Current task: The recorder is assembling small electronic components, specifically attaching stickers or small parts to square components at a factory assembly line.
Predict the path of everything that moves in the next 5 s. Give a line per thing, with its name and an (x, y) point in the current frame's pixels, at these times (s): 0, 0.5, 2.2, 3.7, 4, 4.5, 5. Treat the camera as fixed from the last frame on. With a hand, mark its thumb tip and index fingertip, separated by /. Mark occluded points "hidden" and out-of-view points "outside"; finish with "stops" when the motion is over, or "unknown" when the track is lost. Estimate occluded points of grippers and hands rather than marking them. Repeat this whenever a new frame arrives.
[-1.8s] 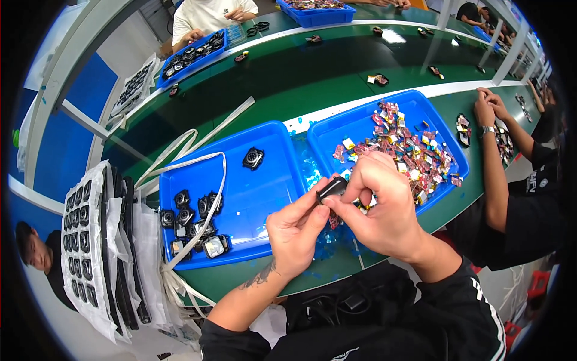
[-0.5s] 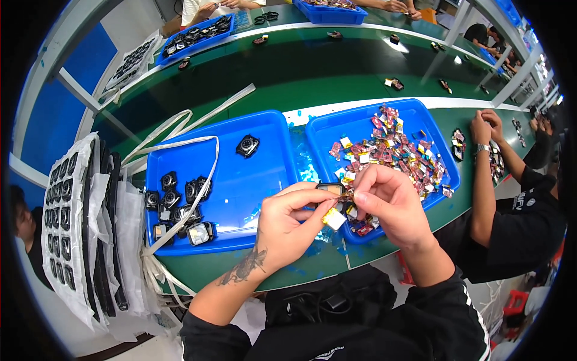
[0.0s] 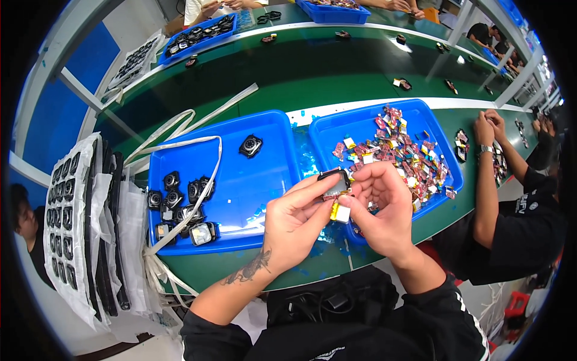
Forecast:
black watch case: (334, 183) (339, 185) (373, 84) stops
black watch case: (251, 146) (251, 146) (296, 163) (305, 203) (310, 211) (318, 176) (333, 181)
red circuit board with battery: (342, 204) (336, 205) (405, 81) stops
red circuit board with battery: hidden hidden hidden (338, 203) (343, 216) (326, 198) (336, 204)
left hand: (331, 205)/(335, 176) (329, 204)/(334, 178) (292, 161)/(300, 155) (327, 200)/(334, 200) (327, 210)/(339, 205) (317, 185)/(327, 161) (326, 200)/(338, 163)
right hand: (342, 199)/(354, 178) (338, 198)/(352, 177) (346, 114)/(356, 112) (332, 182)/(320, 171) (342, 207)/(330, 196) (332, 194)/(329, 183) (339, 194)/(342, 189)

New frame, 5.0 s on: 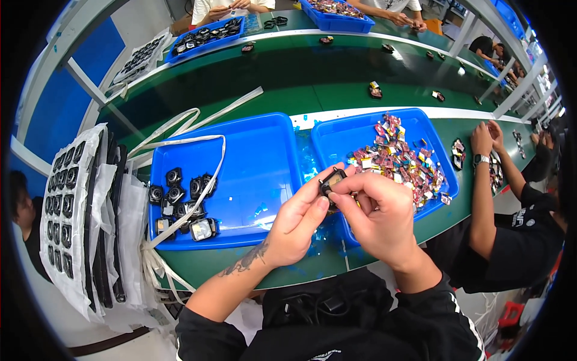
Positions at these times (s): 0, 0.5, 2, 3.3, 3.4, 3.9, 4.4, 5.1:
black watch case: (333, 182) (334, 186) (321, 181) (324, 190) (323, 190) (329, 187) (325, 87) (374, 91)
red circuit board with battery: (335, 204) (337, 206) (326, 199) (338, 201) (336, 201) (334, 203) (326, 97) (368, 91)
left hand: (326, 200)/(338, 165) (328, 204)/(339, 169) (306, 184)/(318, 160) (328, 207)/(337, 199) (329, 207)/(338, 189) (330, 201)/(338, 169) (342, 213)/(336, 202) (332, 217)/(334, 211)
right hand: (338, 194)/(342, 189) (340, 200)/(343, 196) (338, 205)/(339, 194) (343, 199)/(346, 188) (340, 196)/(348, 186) (336, 198)/(351, 189) (331, 98)/(337, 81) (334, 187)/(333, 180)

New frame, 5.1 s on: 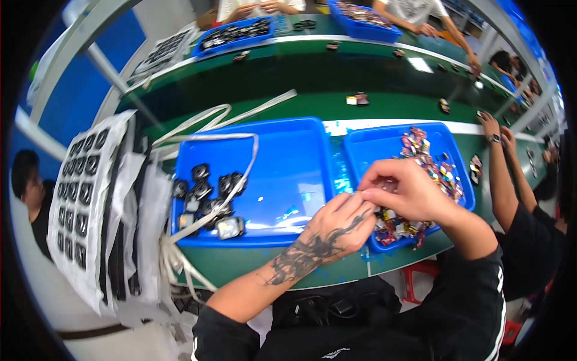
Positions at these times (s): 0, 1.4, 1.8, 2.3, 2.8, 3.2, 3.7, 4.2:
white plastic strap: (252, 162) (148, 157) (191, 162) (249, 163) stops
left hand: (362, 225)/(365, 219) (146, 211)/(143, 207) (215, 209)/(204, 206) (239, 176)/(231, 164) (286, 185)/(281, 174) (389, 195)/(383, 182) (358, 189)/(355, 185) (338, 216)/(334, 191)
right hand: (370, 197)/(369, 190) (234, 226)/(212, 220) (319, 215)/(301, 200) (423, 180)/(420, 173) (393, 159)/(398, 154) (393, 175)/(402, 173) (378, 198)/(376, 189) (395, 191)/(399, 183)

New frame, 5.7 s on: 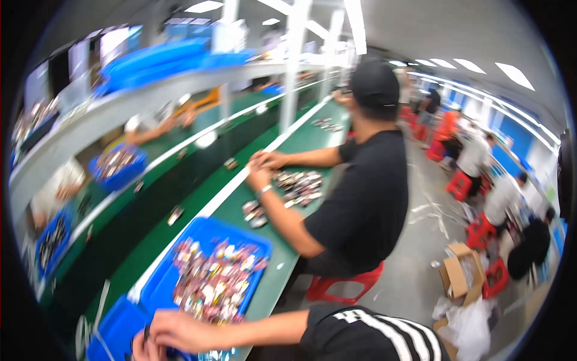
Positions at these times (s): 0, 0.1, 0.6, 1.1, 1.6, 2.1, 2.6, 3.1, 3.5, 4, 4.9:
black watch case: (147, 335) (156, 326) (182, 312) (184, 314) (185, 314) (164, 333) (156, 327) (191, 326) (197, 319) (196, 309) (156, 231)
red circuit board with battery: hidden hidden (198, 333) (203, 332) (207, 333) (191, 333) (175, 333) (201, 327) (206, 319) (200, 320) (152, 235)
left hand: (151, 336)/(146, 327) (157, 333)/(152, 323) (168, 332)/(159, 314) (175, 335)/(163, 317) (168, 334)/(160, 318) (162, 338)/(147, 327) (172, 337)/(163, 325) (195, 337)/(191, 331) (190, 336)/(183, 324) (183, 333)/(173, 318) (142, 328)/(120, 310)
right hand: (161, 337)/(159, 333) (166, 334)/(159, 330) (169, 326)/(169, 322) (170, 326)/(171, 325) (168, 322)/(172, 313) (175, 339)/(171, 333) (174, 326)/(175, 325) (190, 325)/(189, 323) (187, 328)/(182, 320) (183, 323)/(180, 312) (143, 235)/(142, 225)

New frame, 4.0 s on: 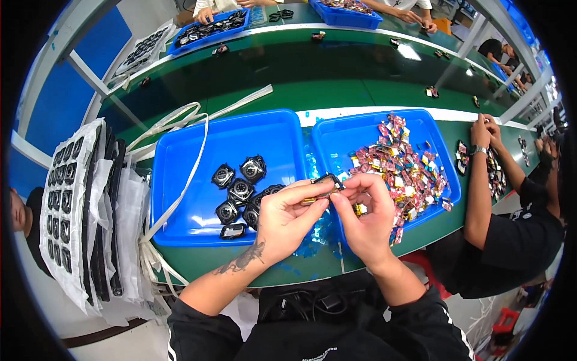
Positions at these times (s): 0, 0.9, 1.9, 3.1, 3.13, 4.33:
black watch case: (328, 184) (337, 87) stops
black watch case: hidden (259, 150) (281, 187) (280, 177) (280, 177) (299, 182)
red circuit board with battery: (325, 197) (330, 87) stops
red circuit board with battery: hidden hidden (305, 199) hidden hidden (318, 189)
left hand: (324, 206)/(330, 182) (268, 165)/(257, 130) (296, 188)/(300, 179) (298, 195)/(295, 194) (297, 196)/(295, 192) (318, 199)/(318, 194)
right hand: (334, 196)/(346, 183) (336, 79)/(340, 70) (318, 178)/(327, 173) (306, 187)/(315, 179) (306, 186)/(314, 179) (322, 199)/(328, 194)

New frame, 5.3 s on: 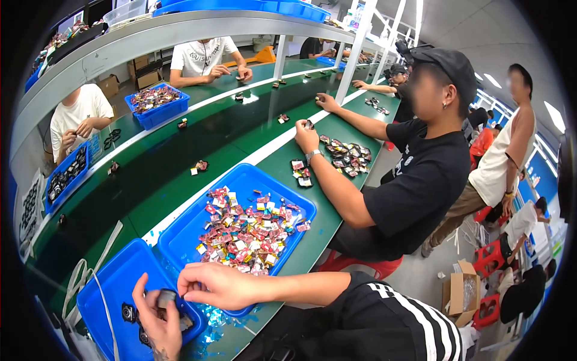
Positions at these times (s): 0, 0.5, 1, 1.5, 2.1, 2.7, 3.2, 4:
black watch case: (165, 301) (162, 287) (184, 282) (180, 283) (184, 286) (177, 285) (175, 284) (186, 285)
red circuit board with battery: hidden hidden (194, 292) (196, 303) (202, 307) (196, 294) (192, 296) (199, 296)
left hand: (167, 302)/(151, 284) (169, 300)/(163, 288) (187, 295)/(179, 274) (187, 299)/(182, 278) (192, 302)/(185, 282) (181, 302)/(173, 279) (189, 303)/(179, 281) (196, 300)/(188, 279)
right hand: (191, 301)/(188, 295) (174, 298)/(172, 294) (194, 288)/(191, 281) (188, 291)/(185, 286) (189, 294)/(194, 292) (191, 287)/(191, 281) (199, 294)/(194, 287) (199, 288)/(199, 277)

